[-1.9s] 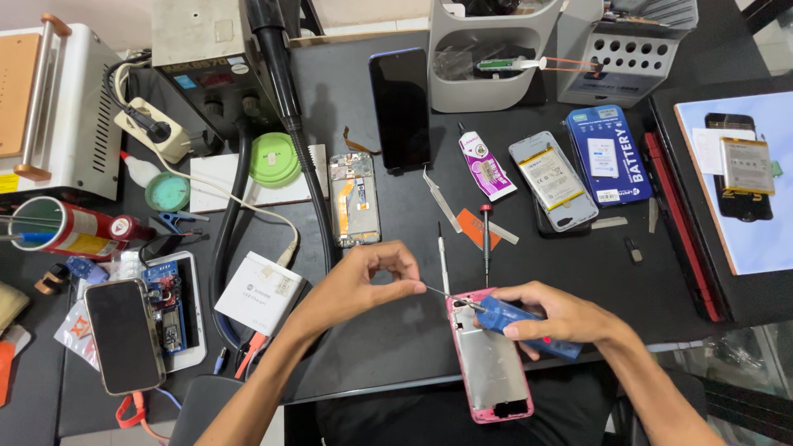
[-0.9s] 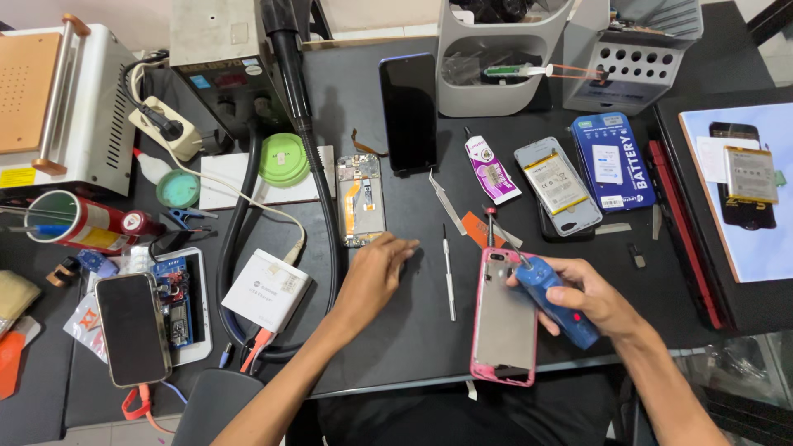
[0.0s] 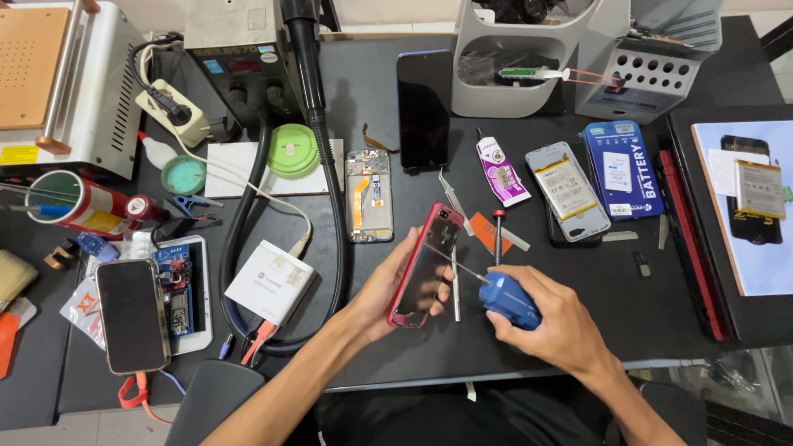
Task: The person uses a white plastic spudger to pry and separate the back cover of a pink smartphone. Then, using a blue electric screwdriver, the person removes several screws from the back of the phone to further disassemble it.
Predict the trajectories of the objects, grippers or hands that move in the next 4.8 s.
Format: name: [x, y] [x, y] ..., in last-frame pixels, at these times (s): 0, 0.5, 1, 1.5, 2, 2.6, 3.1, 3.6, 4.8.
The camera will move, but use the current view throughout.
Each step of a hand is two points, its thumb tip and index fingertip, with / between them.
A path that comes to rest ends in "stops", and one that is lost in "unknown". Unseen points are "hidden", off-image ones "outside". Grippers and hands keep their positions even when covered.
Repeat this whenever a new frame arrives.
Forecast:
blue electric screwdriver: [509, 301] [503, 306] [499, 311] [493, 316] [488, 320] [489, 322] [488, 323] [490, 320] [476, 334]
right hand: [494, 317]/[495, 272] [486, 322]/[496, 276] [487, 329]/[490, 283] [482, 334]/[483, 288] [477, 337]/[479, 291] [480, 339]/[480, 293] [476, 341]/[474, 294] [479, 339]/[479, 293] [466, 352]/[463, 308]

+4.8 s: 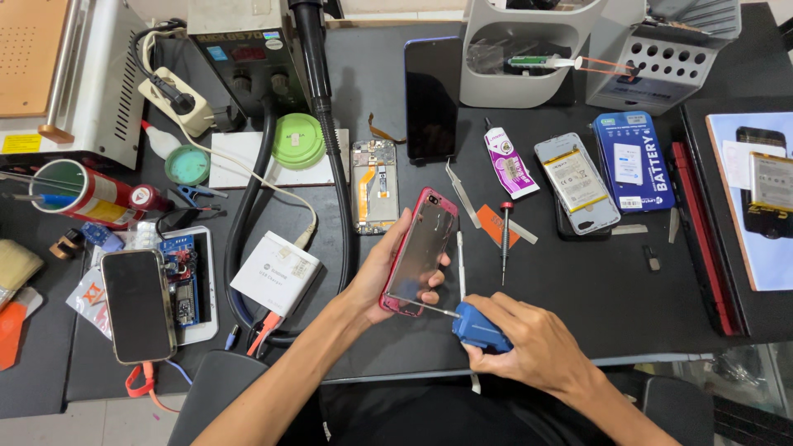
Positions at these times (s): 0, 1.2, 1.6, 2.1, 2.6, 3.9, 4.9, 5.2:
pink smartphone frame: [419, 253] [415, 247] [417, 246] [418, 245] [421, 246] [415, 240] stops
left hand: [403, 211]/[444, 237] [398, 205]/[437, 236] [397, 205]/[440, 229] [397, 205]/[444, 228] [398, 204]/[447, 225] [388, 196]/[442, 213] [377, 190]/[433, 204] [380, 192]/[437, 206]

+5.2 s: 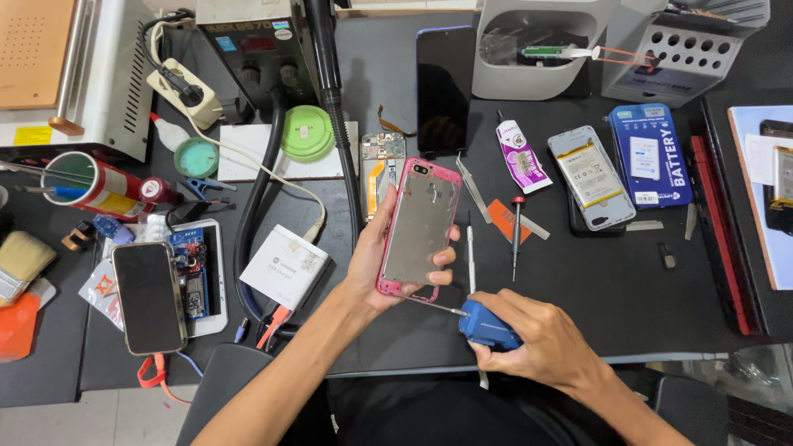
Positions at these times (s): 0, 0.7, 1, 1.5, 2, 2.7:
pink smartphone frame: [419, 230] [419, 230] [419, 231] [423, 232] [423, 233] [488, 309]
blue electric screwdriver: [488, 327] [484, 323] [485, 325] [485, 324] [484, 325] [540, 312]
left hand: [387, 185]/[445, 200] [387, 185]/[447, 199] [388, 186]/[447, 201] [394, 189]/[449, 206] [394, 188]/[451, 204] [478, 267]/[468, 244]
right hand: [478, 344]/[474, 300] [472, 341]/[469, 296] [476, 342]/[470, 299] [475, 341]/[470, 296] [474, 344]/[467, 299] [535, 297]/[493, 283]

